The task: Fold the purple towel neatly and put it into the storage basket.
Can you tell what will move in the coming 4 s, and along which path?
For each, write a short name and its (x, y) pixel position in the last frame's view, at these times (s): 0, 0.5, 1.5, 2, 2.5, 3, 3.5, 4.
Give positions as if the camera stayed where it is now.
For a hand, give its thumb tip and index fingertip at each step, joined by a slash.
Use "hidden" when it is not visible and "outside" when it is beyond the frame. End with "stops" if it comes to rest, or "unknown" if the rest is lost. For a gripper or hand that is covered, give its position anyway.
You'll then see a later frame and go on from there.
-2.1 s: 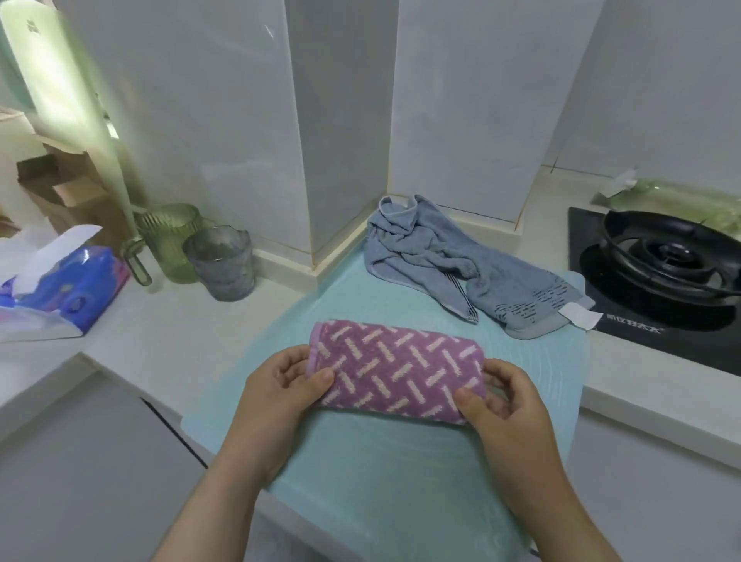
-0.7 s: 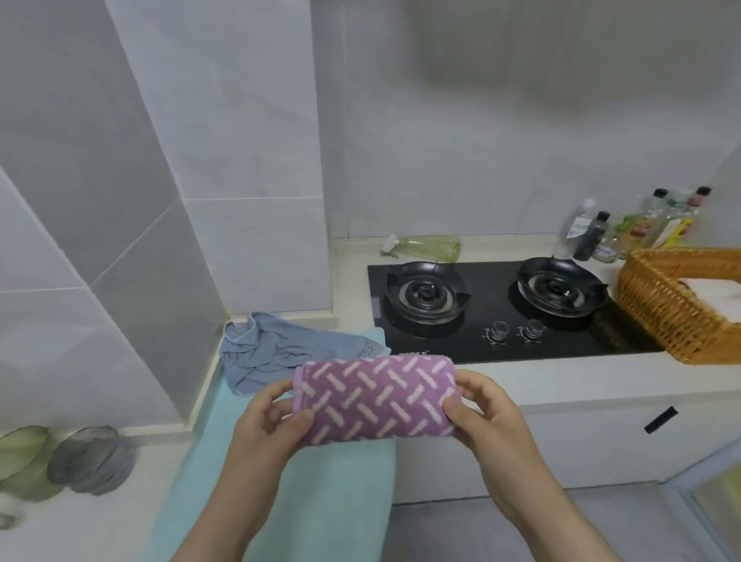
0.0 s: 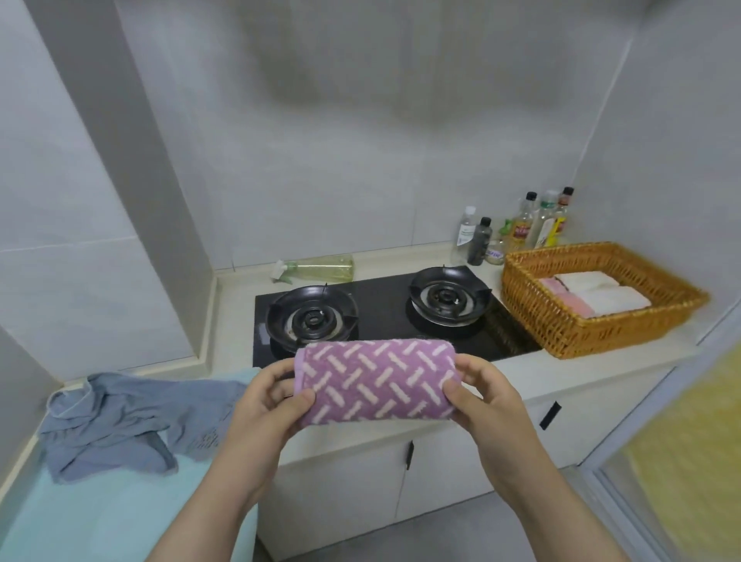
purple patterned towel: (375, 380) (485, 343) (569, 263) (621, 260) (656, 269) (654, 271) (641, 283) (643, 298)
left hand: (312, 397)/(310, 365) (424, 352)/(417, 328) (521, 272)/(525, 256) (570, 272)/(570, 259) (606, 278)/(597, 267) (609, 282)/(589, 269) (616, 293)/(601, 286) (629, 300)/(611, 299)
right hand: (447, 379)/(444, 360) (541, 358)/(537, 343) (612, 280)/(612, 262) (658, 273)/(657, 259) (687, 278)/(684, 265) (682, 274)/(678, 262) (668, 281)/(647, 270) (663, 292)/(652, 295)

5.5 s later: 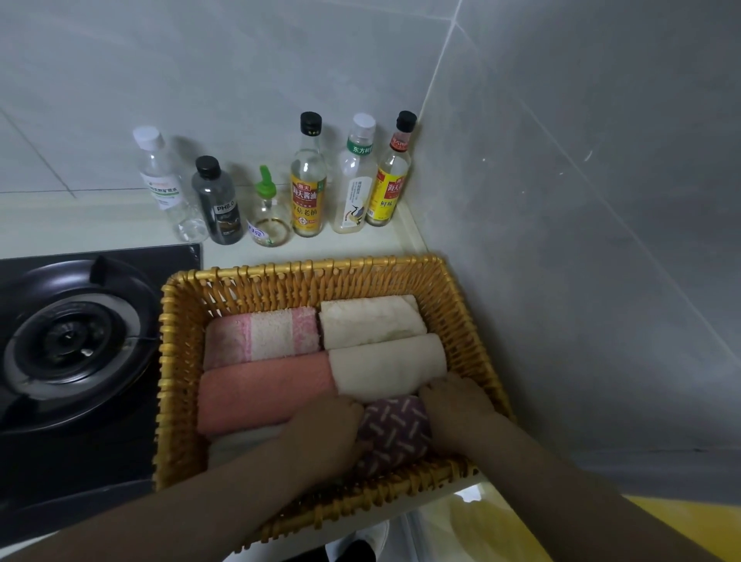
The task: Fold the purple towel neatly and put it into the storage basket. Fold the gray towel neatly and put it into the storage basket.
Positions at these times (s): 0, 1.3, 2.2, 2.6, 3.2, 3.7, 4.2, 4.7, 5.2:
left hand: (377, 432)/(368, 415) (384, 443)/(362, 370) (317, 415)/(281, 368) (318, 418)/(283, 370) (306, 433)/(272, 362) outside unknown
right hand: (418, 431)/(419, 402) (379, 393)/(388, 350) (363, 446)/(344, 370) (364, 445)/(344, 369) (354, 392)/(347, 346) (313, 484)/(285, 439) outside unknown

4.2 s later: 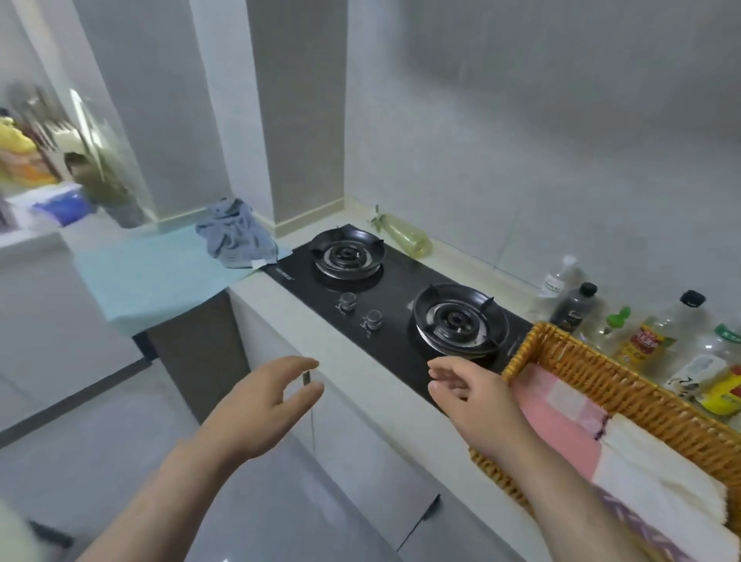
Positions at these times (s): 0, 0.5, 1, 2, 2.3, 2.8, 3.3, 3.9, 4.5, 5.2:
gray-blue towel: (235, 234) (235, 234) (235, 234) (235, 234) (235, 234) (235, 234) (234, 231) (231, 228) (229, 232) (210, 241)
left hand: (326, 383)/(323, 359) (84, 358)/(109, 350) (50, 314)/(73, 308) (160, 217)/(174, 236) (174, 222)/(182, 228) (185, 235)/(192, 238) (215, 251)/(221, 242) (202, 236)/(201, 239) (198, 237)/(207, 233) (168, 239)/(179, 242)
right hand: (430, 386)/(423, 364) (223, 352)/(211, 336) (175, 316)/(166, 301) (228, 237)/(230, 230) (230, 231)/(233, 227) (220, 240)/(227, 236) (219, 258)/(233, 254) (229, 253)/(224, 255) (227, 252)/(218, 258) (192, 259)/(191, 268)

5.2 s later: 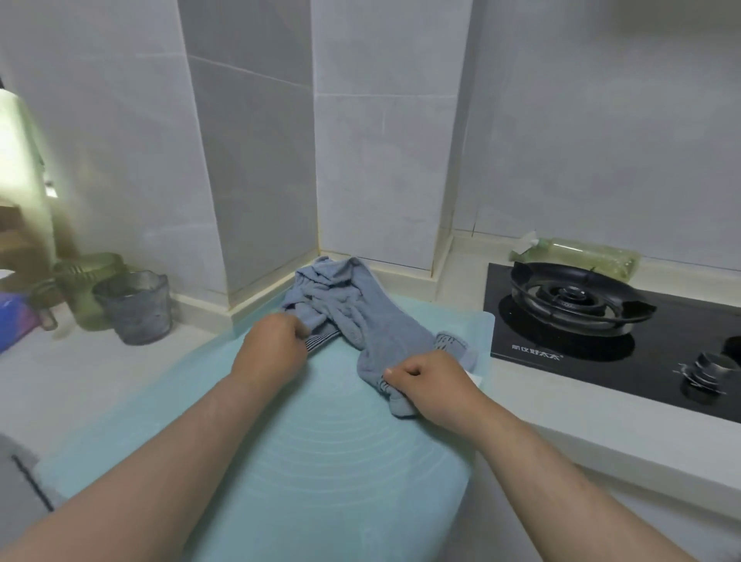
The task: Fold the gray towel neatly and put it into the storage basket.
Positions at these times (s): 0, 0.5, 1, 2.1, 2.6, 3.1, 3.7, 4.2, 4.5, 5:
gray-blue towel: (368, 324) (364, 364) (365, 428) (390, 419) (388, 416) (354, 400) (353, 388) (349, 343) (343, 327) (328, 292)
left hand: (287, 341)/(306, 343) (312, 427)/(336, 374) (297, 409)/(291, 419) (398, 384)/(406, 384) (252, 326)/(259, 328) (142, 278)/(207, 300) (88, 250)/(114, 199) outside/(10, 101) outside outside
right hand: (385, 369)/(420, 389) (365, 454)/(410, 486) (390, 475)/(389, 499) (426, 385)/(428, 383) (512, 376)/(506, 363) (542, 312)/(520, 294) (636, 289)/(605, 264) (679, 156)/(664, 125) (714, 152)/(693, 60) unknown

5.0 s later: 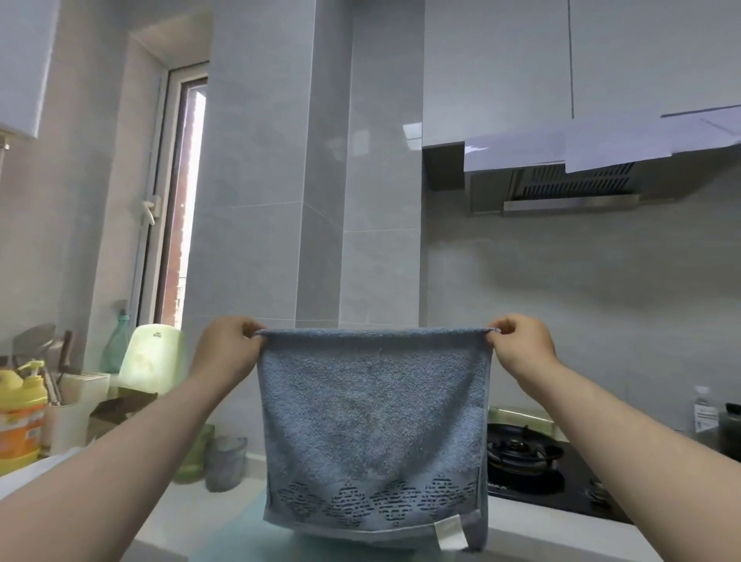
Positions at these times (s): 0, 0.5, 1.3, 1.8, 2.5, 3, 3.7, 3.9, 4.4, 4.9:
gray-blue towel: (374, 426) (365, 446) (375, 498) (375, 517) (367, 510) (374, 515) (373, 517) (374, 521) (365, 535) (362, 533)
left hand: (261, 332)/(266, 335) (265, 348)/(261, 345) (345, 486)/(328, 438) (350, 473)/(341, 447) (304, 503)/(292, 490) (300, 536)/(295, 518) (277, 534)/(281, 518) outside/(268, 554) (288, 518)/(275, 536) (284, 520)/(285, 521)
right hand: (489, 335)/(487, 335) (471, 354)/(470, 353) (416, 484)/(422, 449) (399, 475)/(410, 457) (407, 522)/(396, 508) outside/(449, 539) outside/(459, 545) outside (451, 557)/(445, 551) (444, 519)/(446, 528)

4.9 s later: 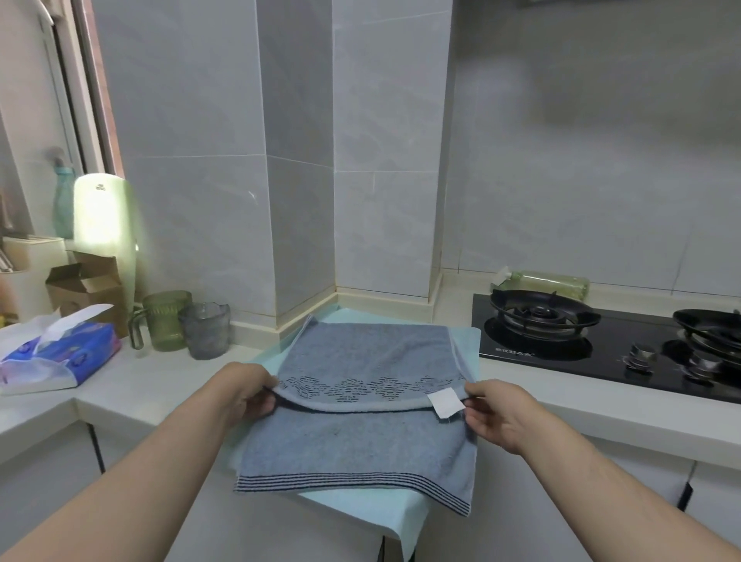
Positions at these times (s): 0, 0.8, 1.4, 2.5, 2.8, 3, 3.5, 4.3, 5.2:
gray-blue towel: (365, 403) (372, 410) (378, 418) (379, 416) (382, 407) (378, 410) (374, 436) (368, 413) (365, 409)
left hand: (272, 390)/(272, 392) (257, 393)/(260, 398) (241, 451)/(244, 449) (239, 461)/(231, 451) (244, 430)/(254, 413) (227, 439)/(242, 414) (207, 437)/(213, 442) (278, 373)/(270, 381) (291, 364)/(285, 361)
right hand: (461, 390)/(463, 398) (498, 419)/(493, 422) (501, 494)/(498, 497) (506, 482)/(504, 450) (518, 430)/(504, 415) (516, 435)/(503, 412) (534, 433)/(519, 424) (482, 377)/(479, 387) (452, 361)/(452, 359)

